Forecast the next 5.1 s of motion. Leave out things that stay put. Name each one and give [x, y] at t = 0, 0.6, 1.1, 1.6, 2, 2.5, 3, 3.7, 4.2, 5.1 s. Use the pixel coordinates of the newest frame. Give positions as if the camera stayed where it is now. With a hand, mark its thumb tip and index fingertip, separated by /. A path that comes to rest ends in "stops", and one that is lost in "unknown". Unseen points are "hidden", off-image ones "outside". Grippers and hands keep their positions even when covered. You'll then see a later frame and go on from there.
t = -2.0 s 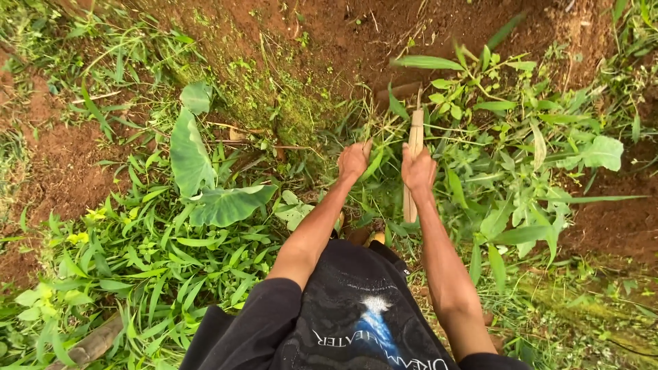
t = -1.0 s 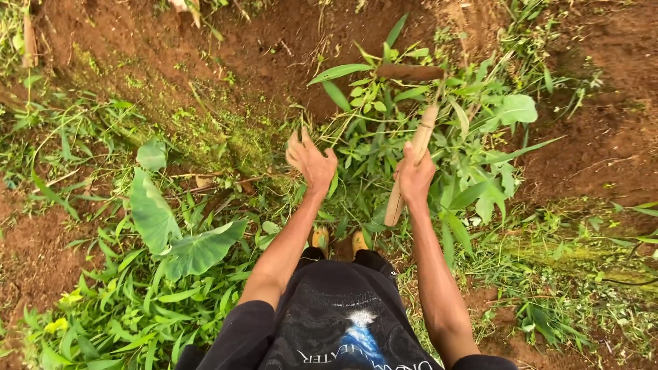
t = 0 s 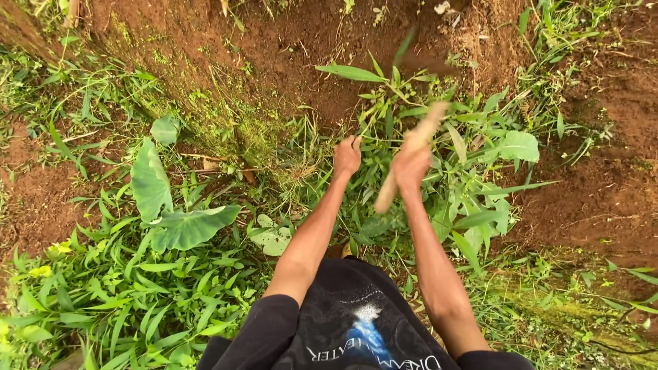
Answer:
hand hoe with wooden handle: [424, 128] [454, 135] [435, 133] [395, 180] [432, 144] [362, 159] [364, 150] [389, 63] [378, 72] [563, 171]
bunch of long-leaved grassy weeds: [380, 105] [376, 134] [371, 136] [384, 150] [373, 140] [349, 154] [355, 151] stops
left hand: [360, 138]/[358, 139] [364, 164]/[362, 169] [364, 167]/[357, 166] [370, 119]/[352, 102] [351, 125]/[355, 142] [338, 145]/[338, 155] [320, 148]/[313, 143] [341, 60]/[344, 77] [317, 99]/[320, 106] [503, 137]/[458, 127]
right hand: [415, 133]/[410, 141] [433, 141]/[428, 147] [419, 145]/[415, 150] [386, 185]/[390, 194] [416, 156]/[415, 161] [350, 167]/[360, 176] [348, 157]/[354, 169] [367, 80]/[368, 84] [364, 88]/[364, 94] [549, 175]/[534, 183]

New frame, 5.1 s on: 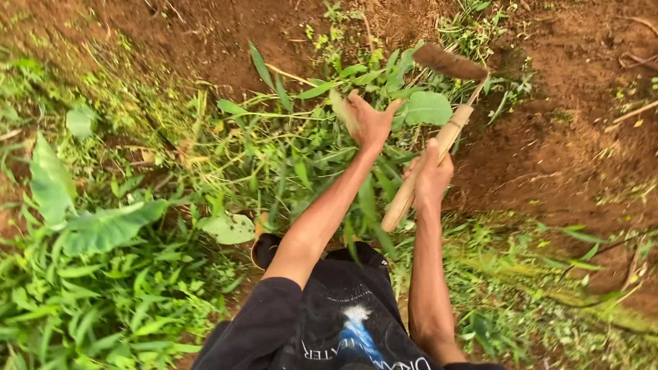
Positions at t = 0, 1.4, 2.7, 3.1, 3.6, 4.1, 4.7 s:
hand hoe with wooden handle: [448, 134] [415, 68] [428, 104] [404, 137] [456, 67] [389, 106] [381, 92]
broad-leaved weed clump: [396, 139] [402, 175] [402, 175] [389, 174] [392, 176] [383, 179] [382, 162]
bunch of long-leaved grassy weeds: [283, 118] [283, 118] [298, 113] [295, 109] [293, 120] [279, 131] [264, 139]
left hand: [396, 100]/[354, 92] [365, 125]/[357, 121] [365, 133]/[359, 132] [363, 141]/[361, 141] [354, 162]/[349, 156] [345, 164]/[343, 155] [337, 142]/[334, 135]
right hand: [434, 139]/[423, 149] [410, 77]/[403, 98] [423, 116]/[420, 131] [400, 149]/[401, 160] [444, 80]/[432, 91] [385, 116]/[384, 127] [379, 109]/[382, 124]

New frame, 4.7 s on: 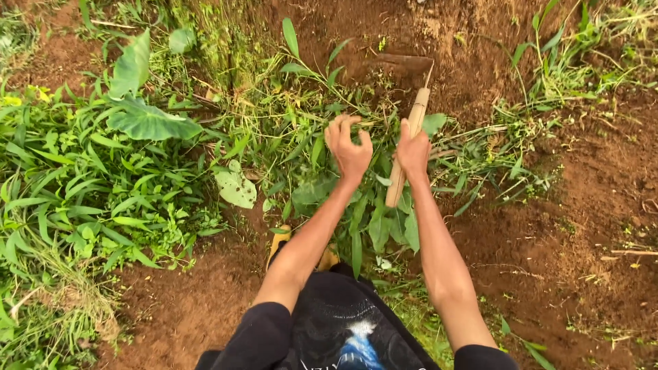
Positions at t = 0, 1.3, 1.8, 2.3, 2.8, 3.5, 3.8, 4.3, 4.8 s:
hand hoe with wooden handle: [415, 115] [379, 137] [349, 130] [348, 144] [420, 197] [414, 156] [428, 164] [434, 173] [441, 163]
broad-leaved weed clump: [382, 195] [382, 195] [382, 195] [382, 195] [388, 180] [383, 197] [388, 198] [395, 196] [392, 191]
bunch of long-leaved grassy weeds: [321, 108] [321, 108] [295, 123] [283, 128] [290, 127] [305, 144] [310, 150] [317, 158] [305, 146]
left hand: [359, 134]/[360, 127] [343, 101]/[327, 88] [322, 126]/[321, 123] [319, 132]/[316, 121] [396, 148]/[361, 124] [376, 166]/[362, 158] [370, 169]/[365, 160] [379, 163]/[374, 173] [365, 168]/[366, 173]
right hand: [406, 127]/[403, 143] [363, 139]/[358, 153] [336, 134]/[342, 146] [335, 143]/[337, 157] [407, 194]/[394, 203] [403, 164]/[404, 168] [417, 167]/[411, 173] [421, 173]/[415, 177] [419, 172]/[416, 176]

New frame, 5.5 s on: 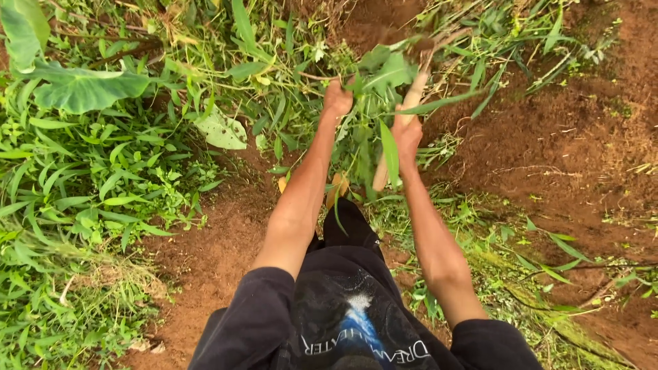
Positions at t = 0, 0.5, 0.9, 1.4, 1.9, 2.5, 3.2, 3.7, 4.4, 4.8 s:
hand hoe with wooden handle: [413, 97] [403, 113] [429, 108] [411, 102] [478, 133] [463, 160] [448, 149] [352, 114] [373, 194] [374, 226]
broad-leaved weed clump: [375, 103] [370, 111] [372, 112] [372, 112] [372, 112] [355, 125] [365, 121] [365, 121] [368, 120] [377, 127]
bunch of long-leaved grassy weeds: [265, 67] [261, 71] [247, 68] [247, 68] [247, 68] [247, 68] [263, 78] [231, 81] [232, 42] [232, 42]
left hand: [355, 82]/[356, 92] [350, 87]/[349, 95] [345, 85]/[319, 74] [360, 105]/[371, 52] [336, 98]/[359, 53] [380, 107]/[358, 112] [323, 72]/[331, 73] [250, 110]/[244, 106] [351, 105]/[328, 93] [365, 91]/[343, 81]
right hand: [396, 108]/[395, 116] [387, 124]/[386, 131] [407, 117]/[403, 118] [399, 118]/[401, 121] [461, 139]/[461, 138] [448, 167]/[449, 164] [432, 156]/[435, 153] [337, 130]/[342, 134] [358, 188]/[352, 195] [362, 216]/[356, 223]

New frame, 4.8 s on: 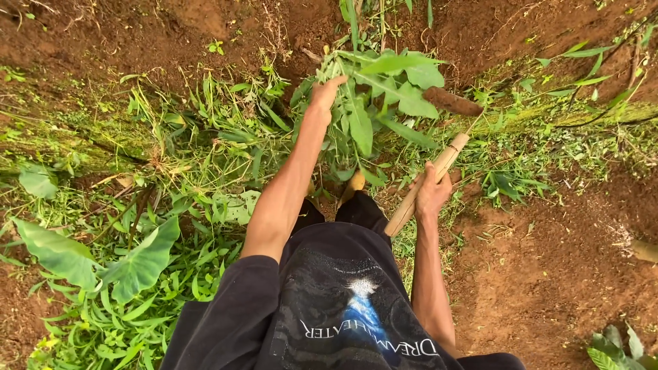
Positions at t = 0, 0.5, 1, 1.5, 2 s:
hand hoe with wooden handle: [444, 160] [435, 164] [444, 169] [445, 173] [429, 132]
broad-leaved weed clump: [372, 92] [374, 95] [339, 116] [326, 111] [349, 115]
left hand: [350, 75]/[322, 83] [357, 61]/[308, 44] [328, 78]/[314, 62] [323, 77]/[307, 57] [354, 88]/[327, 78]
right hand: [430, 162]/[429, 170] [421, 166]/[421, 169] [429, 172]/[427, 176] [430, 177]/[429, 180] [414, 142]/[415, 147]

